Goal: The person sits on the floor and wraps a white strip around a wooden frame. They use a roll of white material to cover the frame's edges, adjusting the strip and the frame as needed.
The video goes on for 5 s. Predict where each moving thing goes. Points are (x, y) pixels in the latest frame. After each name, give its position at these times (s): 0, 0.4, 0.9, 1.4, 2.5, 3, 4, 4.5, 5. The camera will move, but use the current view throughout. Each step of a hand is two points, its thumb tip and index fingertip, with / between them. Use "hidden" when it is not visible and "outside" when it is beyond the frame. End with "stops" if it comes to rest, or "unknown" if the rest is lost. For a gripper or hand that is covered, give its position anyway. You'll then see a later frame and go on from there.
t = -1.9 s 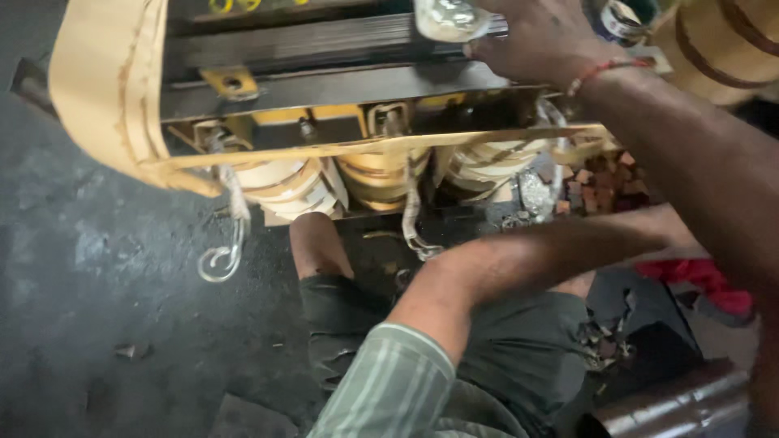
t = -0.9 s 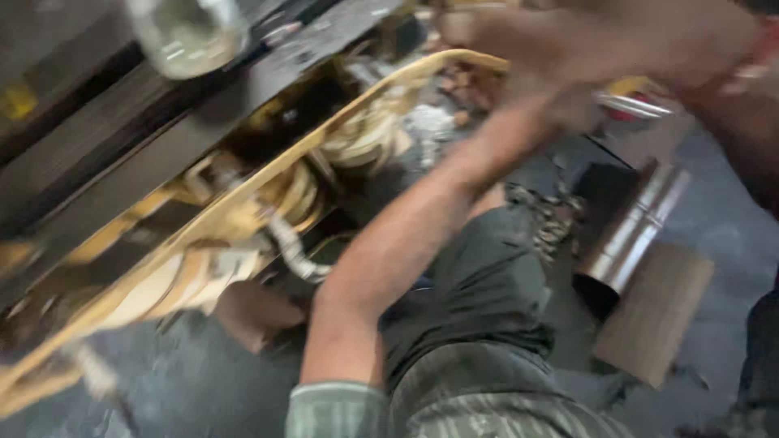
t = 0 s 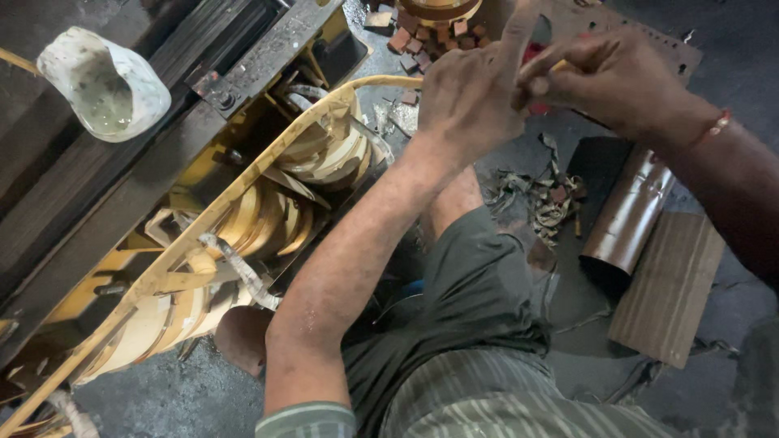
long yellow paper-wrapped frame bar: (223, 202) (222, 200) (228, 197) (230, 189) (213, 193) (202, 201) (187, 227) (191, 214) (206, 205)
short yellow paper strip: (557, 67) (553, 77) (550, 73) (529, 86) hidden hidden hidden hidden hidden
left hand: (522, 93)/outside (528, 97)/outside (525, 84)/outside (501, 84)/(545, 5) (491, 102)/(493, 93) (472, 118)/(483, 98) (508, 79)/(510, 63) (497, 95)/(504, 75) (501, 78)/(526, 44)
right hand: (543, 96)/(530, 82) (542, 94)/(537, 82) (548, 96)/(537, 70) (537, 91)/(535, 81) (501, 86)/(504, 72) (510, 114)/(514, 104) (615, 101)/(615, 63) (537, 151)/(547, 139) (527, 126)/(526, 104)

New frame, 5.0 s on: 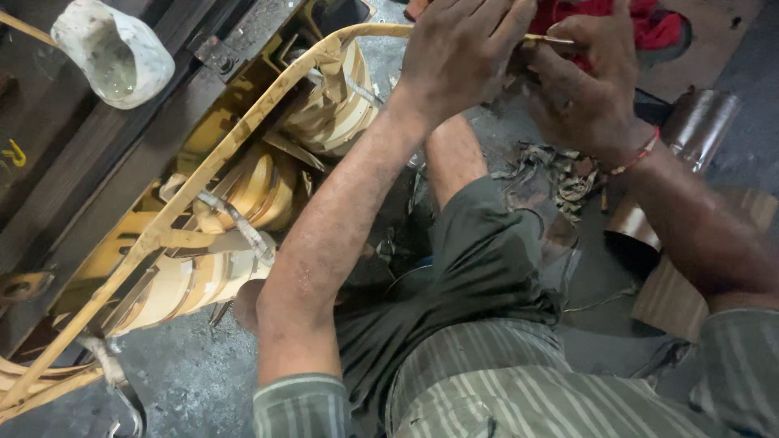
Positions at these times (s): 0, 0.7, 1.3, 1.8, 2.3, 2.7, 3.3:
long yellow paper-wrapped frame bar: (209, 168) (212, 168) (204, 175) (185, 208) stops
left hand: (507, 31)/outside (503, 38)/outside (515, 34)/(502, 24) unknown
right hand: (535, 84)/(532, 58) (549, 91)/(544, 58) (555, 76)/(590, 38) (476, 201)/(489, 177) (336, 270)/(320, 252) (318, 286)/(294, 275) (332, 271)/(303, 266)

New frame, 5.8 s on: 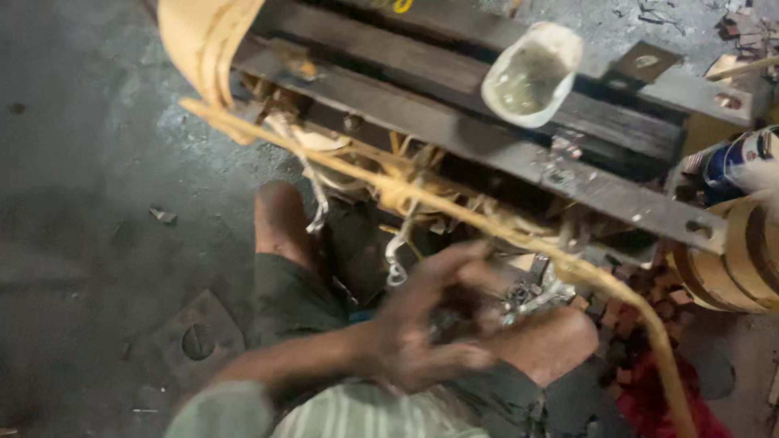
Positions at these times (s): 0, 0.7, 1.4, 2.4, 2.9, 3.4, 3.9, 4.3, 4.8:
roll of white cloth tape: hidden (310, 317) (228, 272) (296, 266) (265, 261) (258, 258) (276, 266) (258, 256) (233, 253)
left hand: (480, 364)/(482, 270) (299, 329)/(346, 265) (173, 307)/(249, 222) (204, 262)/(181, 219) (200, 227)/(255, 231) (192, 227)/(254, 225) (224, 240)/(262, 225) (223, 234)/(249, 202) (199, 230)/(233, 203)
right hand: (610, 292)/(658, 201) (340, 368)/(306, 276) (346, 168)/(348, 83) (311, 276)/(331, 224) (268, 277)/(271, 243) (262, 281)/(263, 248) (281, 278)/(280, 242) (301, 284)/(296, 284) (303, 314)/(319, 275)

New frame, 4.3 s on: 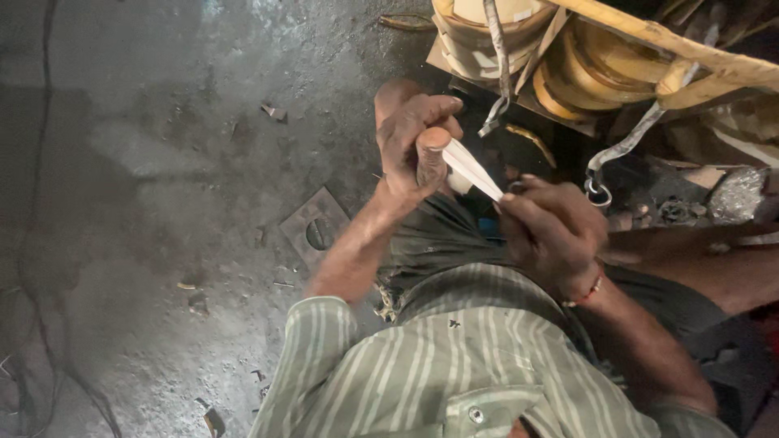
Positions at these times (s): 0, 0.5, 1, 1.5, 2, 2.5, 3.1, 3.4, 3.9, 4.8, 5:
roll of white cloth tape: (463, 169) (445, 167) (484, 142) outside outside (524, 84) (548, 75) (522, 78) (519, 68) (529, 84) (561, 72)
left hand: (440, 143)/(451, 101) (417, 139)/(435, 103) (512, 148)/(488, 86) outside outside (411, 41)/(425, 27) (431, 30)/(428, 4) (439, 28)/(430, 4) (450, 31)/outside (436, 64)/(443, 60) (423, 39)/(445, 43)
right hand: (501, 202)/(503, 203) (493, 233)/(514, 191) (494, 181)/(506, 131) outside outside (507, 98)/(537, 66) (522, 109)/(554, 83) (511, 110)/(538, 82) (501, 92)/(537, 63) (520, 90)/(541, 67) (542, 84)/(565, 62)

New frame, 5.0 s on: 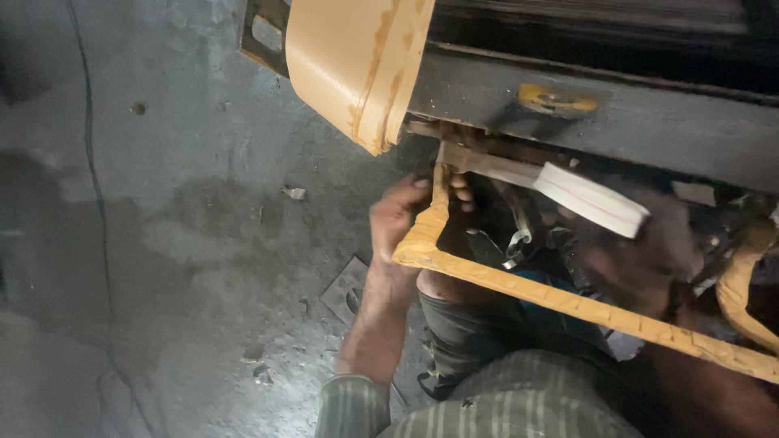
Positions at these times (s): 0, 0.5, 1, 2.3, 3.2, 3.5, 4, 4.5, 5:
roll of white cloth tape: (590, 201) (622, 185) (599, 193) (407, 188) (545, 197) (523, 225) (389, 202) (514, 185) (507, 228)
left hand: (425, 183)/(450, 175) (432, 157)/(452, 166) (449, 161)/(454, 171) (412, 205)/(396, 182) (465, 193)/(459, 163) (423, 217)/(411, 189) (394, 194)/(390, 177) (540, 215)/(538, 151) (436, 236)/(404, 191)
right hand: (570, 208)/(593, 180) (594, 209)/(622, 179) (591, 212)/(615, 176) (420, 224)/(420, 205) (613, 230)/(613, 173) (500, 245)/(520, 217) (471, 235)/(473, 221) (481, 213)/(540, 115) (495, 248)/(511, 214)

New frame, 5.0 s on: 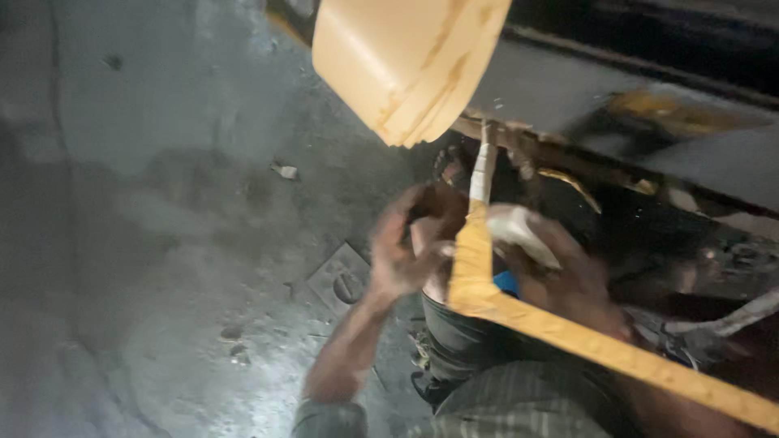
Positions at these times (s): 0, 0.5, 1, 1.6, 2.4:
roll of white cloth tape: (523, 236) (368, 218) (548, 185) (531, 251) (500, 205)
left hand: (451, 241)/(419, 189) (393, 218)/(377, 188) (601, 204)/(612, 118) (468, 282)/(449, 217) (534, 253)/(523, 201)
right hand: (507, 255)/(530, 222) (525, 238)/(532, 203) (569, 153)/(633, 78) (514, 279)/(558, 239) (522, 256)/(595, 137)

